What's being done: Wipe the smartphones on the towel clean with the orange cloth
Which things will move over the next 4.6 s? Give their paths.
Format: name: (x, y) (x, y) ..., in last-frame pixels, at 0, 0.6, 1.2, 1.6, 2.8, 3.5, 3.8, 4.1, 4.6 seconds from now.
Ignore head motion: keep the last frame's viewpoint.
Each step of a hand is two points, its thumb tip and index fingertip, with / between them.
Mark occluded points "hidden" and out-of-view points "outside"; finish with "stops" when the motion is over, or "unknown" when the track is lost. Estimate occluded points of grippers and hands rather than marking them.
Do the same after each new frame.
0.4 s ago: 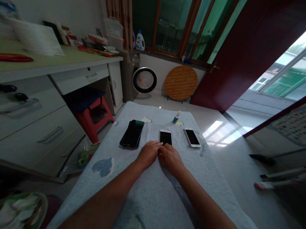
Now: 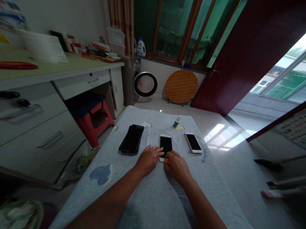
orange cloth: (165, 162) (176, 155) (177, 157) (176, 154) (167, 153) (164, 159) (166, 148) (165, 138) (156, 135)
left hand: (159, 156)/(165, 153) (160, 162)/(166, 153) (164, 165)/(164, 150) (166, 163)/(164, 149) (163, 163)/(160, 143) (164, 165)/(160, 148) stops
right hand: (168, 160)/(165, 160) (176, 156)/(175, 155) (176, 152)/(175, 153) (175, 149)/(175, 150) (167, 153)/(165, 154) (166, 159)/(163, 162) (167, 149)/(164, 151) (165, 137)/(163, 139) (156, 135)/(155, 136)

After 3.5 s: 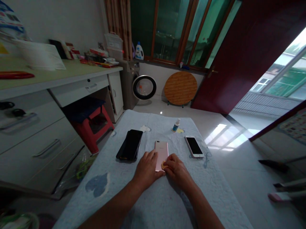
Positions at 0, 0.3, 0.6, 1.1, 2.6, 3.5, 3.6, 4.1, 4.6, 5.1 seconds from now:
orange cloth: (164, 166) (165, 154) (164, 142) (155, 140) (166, 146) (154, 144) (154, 147) hidden hidden hidden
left hand: (164, 172)/(160, 154) (163, 172)/(160, 154) (163, 171)/(160, 154) (164, 172)/(160, 154) (162, 172)/(159, 154) (162, 171)/(158, 154) (162, 170)/(157, 154) (161, 169)/(154, 147) (161, 170)/(153, 146) (159, 168)/(153, 147)
right hand: (165, 166)/(162, 169) (166, 154)/(163, 156) (164, 142)/(162, 143) (155, 140)/(154, 141) (168, 147)/(166, 148) (154, 143)/(153, 145) (155, 147)/(152, 149) (154, 153)/(153, 155) (154, 148)/(154, 151) (156, 159)/(152, 161)

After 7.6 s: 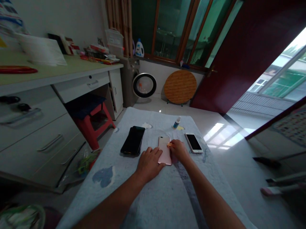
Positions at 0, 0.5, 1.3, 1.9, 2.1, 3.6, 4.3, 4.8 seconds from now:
orange cloth: (170, 145) (167, 153) (159, 141) hidden hidden (170, 138) (171, 160) (168, 139)
left hand: (164, 164)/(163, 153) (163, 163)/(163, 154) (162, 164)/(163, 154) (160, 162)/(158, 141) (157, 161)/(157, 141) (163, 164)/(163, 151) stops
right hand: (171, 146)/(169, 145) (168, 153)/(166, 155) (159, 142)/(157, 143) (157, 154)/(156, 155) (158, 162)/(156, 165) (172, 138)/(170, 139) (172, 162)/(168, 163) (168, 139)/(166, 141)

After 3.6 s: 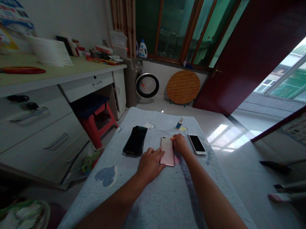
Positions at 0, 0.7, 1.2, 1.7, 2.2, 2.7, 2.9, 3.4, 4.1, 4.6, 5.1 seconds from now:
orange cloth: (173, 139) (173, 161) (170, 139) (162, 142) (162, 159) (164, 136) (163, 136) (172, 146) (171, 166) (164, 164) (170, 166)
left hand: (165, 165)/(165, 152) (165, 165)/(165, 152) (164, 165)/(166, 152) (163, 163)/(163, 144) (163, 163)/(163, 142) (163, 165)/(166, 152) (163, 165)/(166, 152) (164, 165)/(165, 151) (161, 160)/(165, 151) (160, 158)/(166, 152) (159, 164)/(165, 151)
right hand: (175, 139)/(173, 140) (175, 163)/(171, 164) (171, 140)/(169, 142) (162, 145)/(160, 147) (164, 160)/(161, 161) (165, 136)/(164, 139) (165, 136)/(164, 137) (173, 146)/(171, 146) (172, 172)/(170, 172) (165, 164)/(164, 166) (171, 165)/(169, 168)

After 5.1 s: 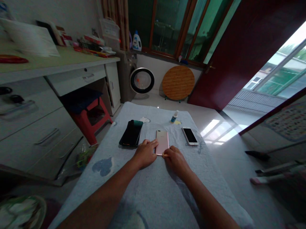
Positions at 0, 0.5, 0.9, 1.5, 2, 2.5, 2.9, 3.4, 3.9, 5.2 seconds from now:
orange cloth: (165, 155) (166, 136) (162, 132) (164, 150) (162, 132) (161, 132) (158, 132) (166, 133) (167, 154) (161, 129)
right hand: (166, 155)/(164, 157) (166, 136)/(164, 137) (162, 133)/(160, 135) (163, 152)/(162, 155) (162, 131)/(161, 134) (161, 132)/(160, 135) (158, 131)/(158, 135) (167, 133)/(165, 136) (168, 155)/(165, 159) (162, 130)/(161, 132)

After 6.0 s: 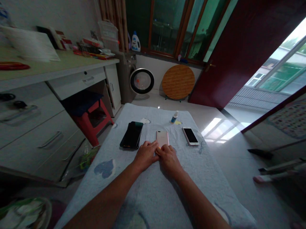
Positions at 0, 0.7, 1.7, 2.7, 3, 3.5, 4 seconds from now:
orange cloth: (158, 151) (176, 148) (183, 150) stops
left hand: (159, 157)/(161, 145) (161, 157)/(159, 142) (157, 153)/(161, 143) (161, 147)/(164, 141) (156, 147)/(160, 139) (156, 148)/(158, 136) (154, 147)/(155, 136)
right hand: (158, 155)/(155, 151) (179, 152)/(177, 148) (161, 154)/(163, 149) (167, 150)/(166, 141) (170, 151)/(167, 141) (169, 151)/(167, 146) (162, 154)/(167, 142)

